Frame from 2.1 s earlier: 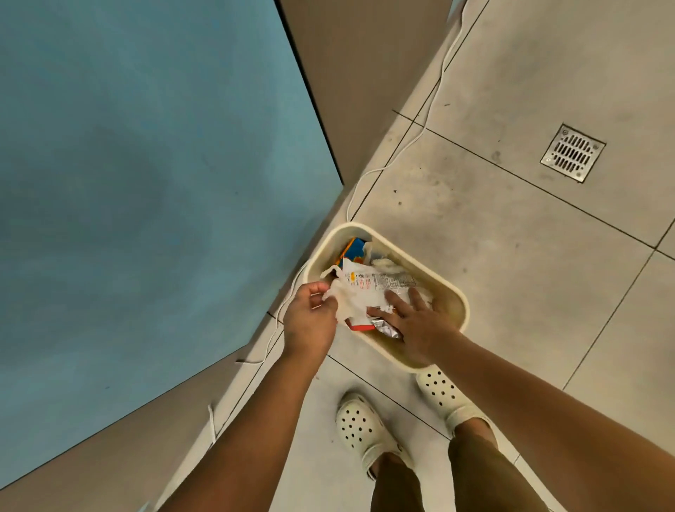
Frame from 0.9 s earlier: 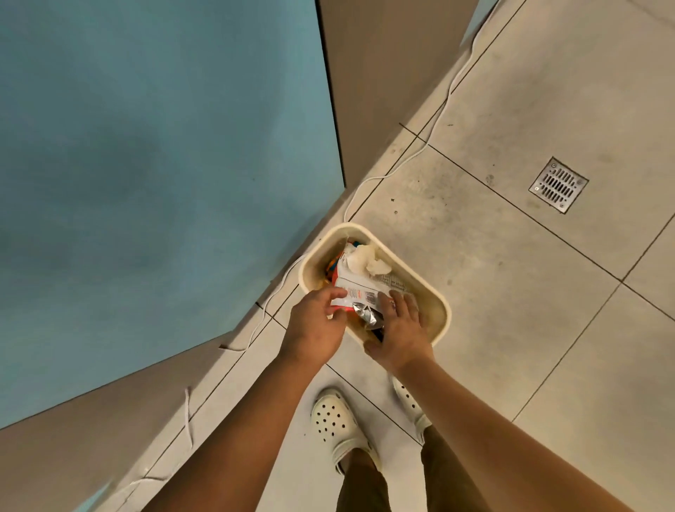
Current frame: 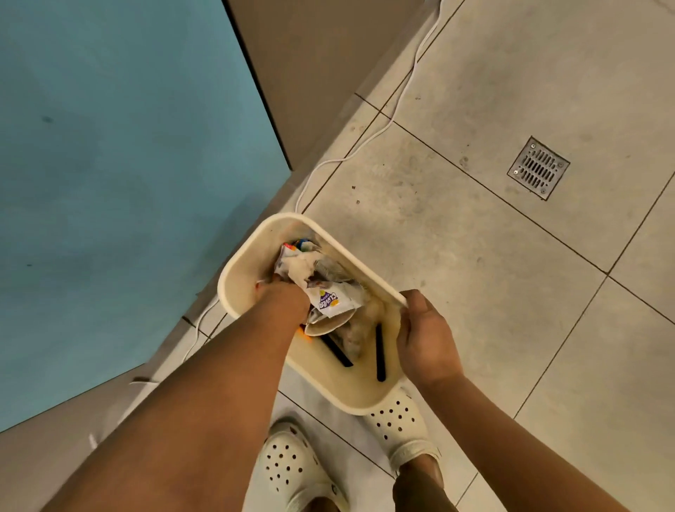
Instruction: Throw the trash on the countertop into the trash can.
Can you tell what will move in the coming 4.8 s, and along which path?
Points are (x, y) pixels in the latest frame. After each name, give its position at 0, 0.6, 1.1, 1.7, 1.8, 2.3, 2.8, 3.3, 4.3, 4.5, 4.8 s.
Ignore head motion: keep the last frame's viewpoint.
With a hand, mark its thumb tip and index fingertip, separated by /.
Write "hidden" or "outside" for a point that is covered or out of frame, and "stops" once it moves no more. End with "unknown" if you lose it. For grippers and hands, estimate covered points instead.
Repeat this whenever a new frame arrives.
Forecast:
white printed foil snack wrapper: (332, 299) (331, 319) (330, 329) stops
left hand: (298, 313)/(293, 288) (278, 325)/(287, 296) unknown
right hand: (404, 311)/(394, 303) (424, 322)/(420, 279) unknown

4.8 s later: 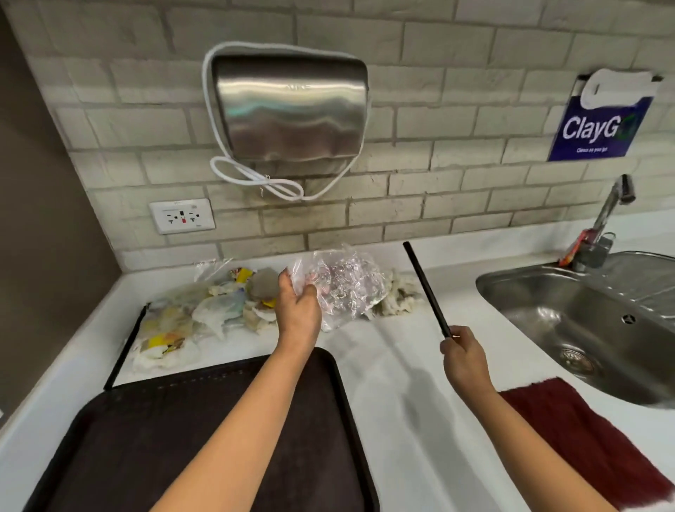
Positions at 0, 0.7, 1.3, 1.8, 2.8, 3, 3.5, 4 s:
clear plastic bag: (341, 284) outside outside outside outside outside hidden hidden
black plastic straw: (427, 289) outside outside outside outside outside stops
left hand: (310, 283)/(295, 263) outside outside outside outside outside outside outside
right hand: (451, 342)/(441, 335) outside outside outside outside outside outside outside

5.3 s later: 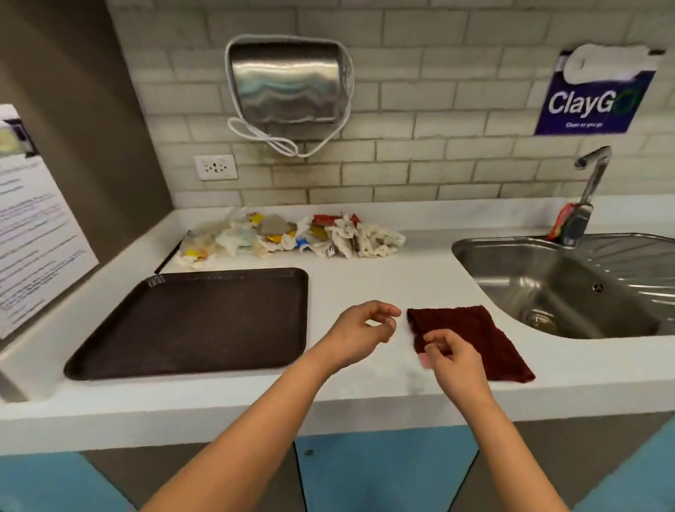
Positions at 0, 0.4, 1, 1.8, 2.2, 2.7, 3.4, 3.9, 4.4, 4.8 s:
crumpled white tissue: (236, 240) (236, 240) (236, 240) (240, 229) (241, 239) (234, 217) (234, 206) (320, 249) (421, 435) outside
gray and yellow torn paper cup piece: (274, 225) (274, 225) (274, 225) (268, 227) (268, 228) (290, 207) (317, 227) (386, 278) (481, 435) outside
left hand: (385, 323)/(396, 314) (277, 263)/(285, 256) (227, 225)/(235, 220) (240, 224)/(239, 216) (240, 222)/(249, 215) (240, 217)/(238, 208) (224, 191)/(233, 186) (315, 233)/(328, 225) (408, 441)/(423, 412) outside
right hand: (425, 343)/(417, 336) (340, 287)/(332, 284) (297, 244)/(291, 243) (264, 229)/(279, 218) (271, 220)/(276, 214) (290, 202)/(295, 200) (321, 231)/(323, 219) (388, 282)/(394, 268) (496, 459)/(502, 434) outside

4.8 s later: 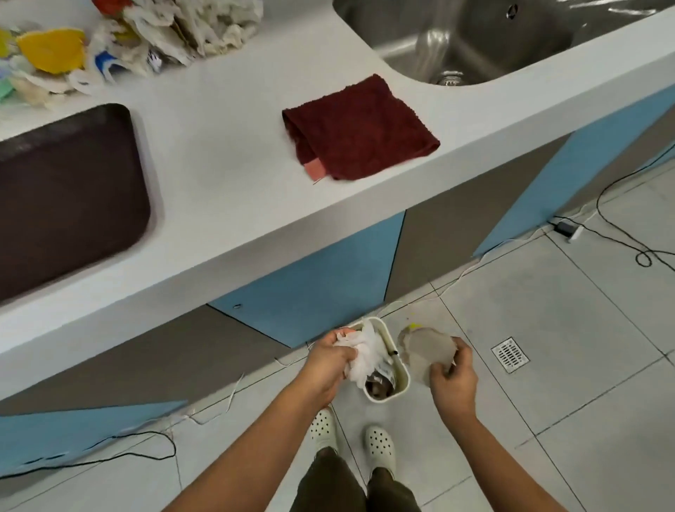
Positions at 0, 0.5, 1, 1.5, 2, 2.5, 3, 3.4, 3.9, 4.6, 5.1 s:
crumpled white tissue: (363, 354) (371, 348) (377, 344) (371, 344) stops
gray and yellow torn paper cup piece: (428, 353) (405, 372) (399, 361) (384, 340) stops
yellow flattened paper cup piece: (52, 50) (52, 50) (52, 50) (52, 50) (52, 50) (52, 50) (52, 50) (52, 50) (65, 47) (21, 22) outside
twisted white tissue: (103, 48) (103, 48) (103, 48) (103, 48) (103, 48) (103, 48) (103, 48) (103, 48) (104, 41) (117, 66) outside
left hand: (353, 359)/(358, 338) (369, 350)/(375, 338) (374, 344)/(372, 337) (354, 365)/(357, 361) (381, 306)/(387, 296) (253, 160)/(260, 142) (78, 100)/(78, 83) (4, 60)/(8, 46) (39, 41)/(20, 16) outside outside
right hand: (440, 368)/(446, 341) (417, 381)/(409, 368) (398, 370)/(398, 357) (401, 393)/(394, 387) (398, 311)/(387, 297) (335, 159)/(317, 143) (206, 101)/(191, 96) (146, 62)/(133, 54) (88, 25)/(84, 22) (90, 54)/(90, 58) outside

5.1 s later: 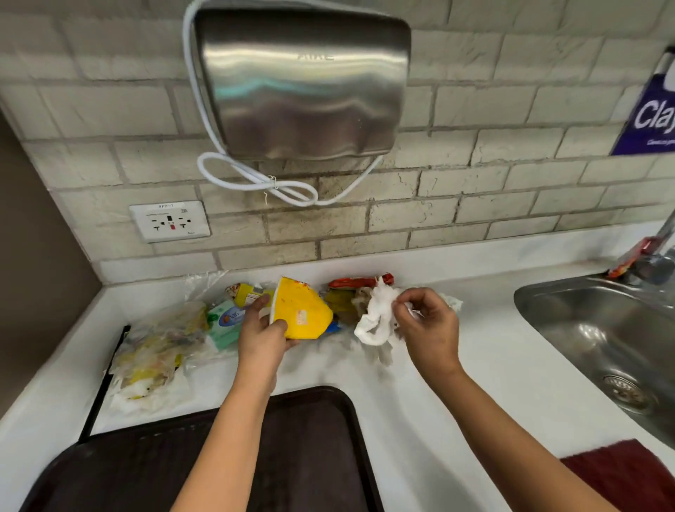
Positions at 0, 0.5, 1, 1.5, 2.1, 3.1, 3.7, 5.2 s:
yellow flattened paper cup piece: (301, 310) (478, 438) outside outside outside outside outside hidden
twisted white tissue: (377, 315) (599, 476) outside outside outside hidden outside hidden
left hand: (280, 324)/(271, 293) (455, 471)/(439, 405) outside outside outside outside outside outside/(494, 506)
right hand: (397, 307)/(397, 305) (666, 472)/outside outside outside outside outside outside outside

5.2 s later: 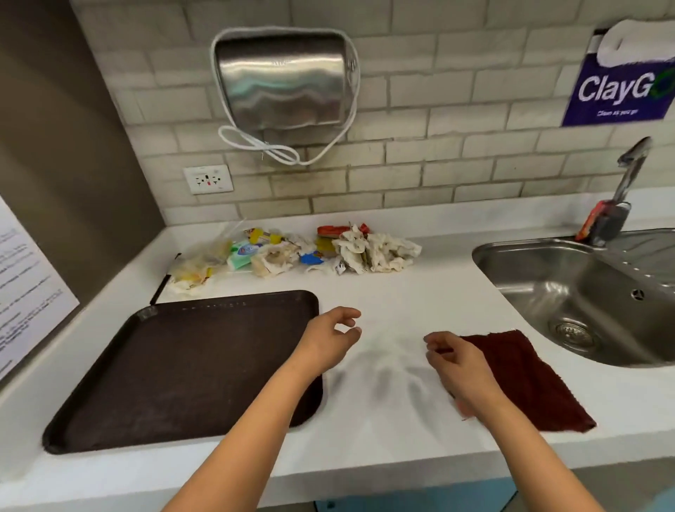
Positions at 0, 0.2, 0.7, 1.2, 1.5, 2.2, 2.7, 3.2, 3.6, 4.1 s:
curled brown paper strip: hidden hidden hidden hidden hidden (351, 263) (359, 278) (361, 273) (357, 248) (364, 221)
white tissue wad with yellow scrap: (352, 251) (352, 251) (352, 251) (346, 244) (346, 240) (340, 261) (345, 264) (319, 252) stops
left hand: (359, 325)/(362, 313) (313, 295)/(317, 285) (263, 265)/(269, 258) (274, 276)/(278, 266) (274, 275)/(271, 274) (263, 274)/(269, 271) (261, 286)/(273, 267) (262, 288)/(274, 274) (262, 283)/(269, 277) (257, 243)/(266, 239)
right hand: (431, 354)/(422, 343) (391, 326)/(384, 318) (354, 282)/(350, 273) (341, 255)/(342, 230) (343, 253)/(346, 240) (368, 262)/(359, 251) (362, 280)/(373, 265) (346, 284)/(351, 278) (356, 258)/(358, 253) (366, 237)/(363, 237)

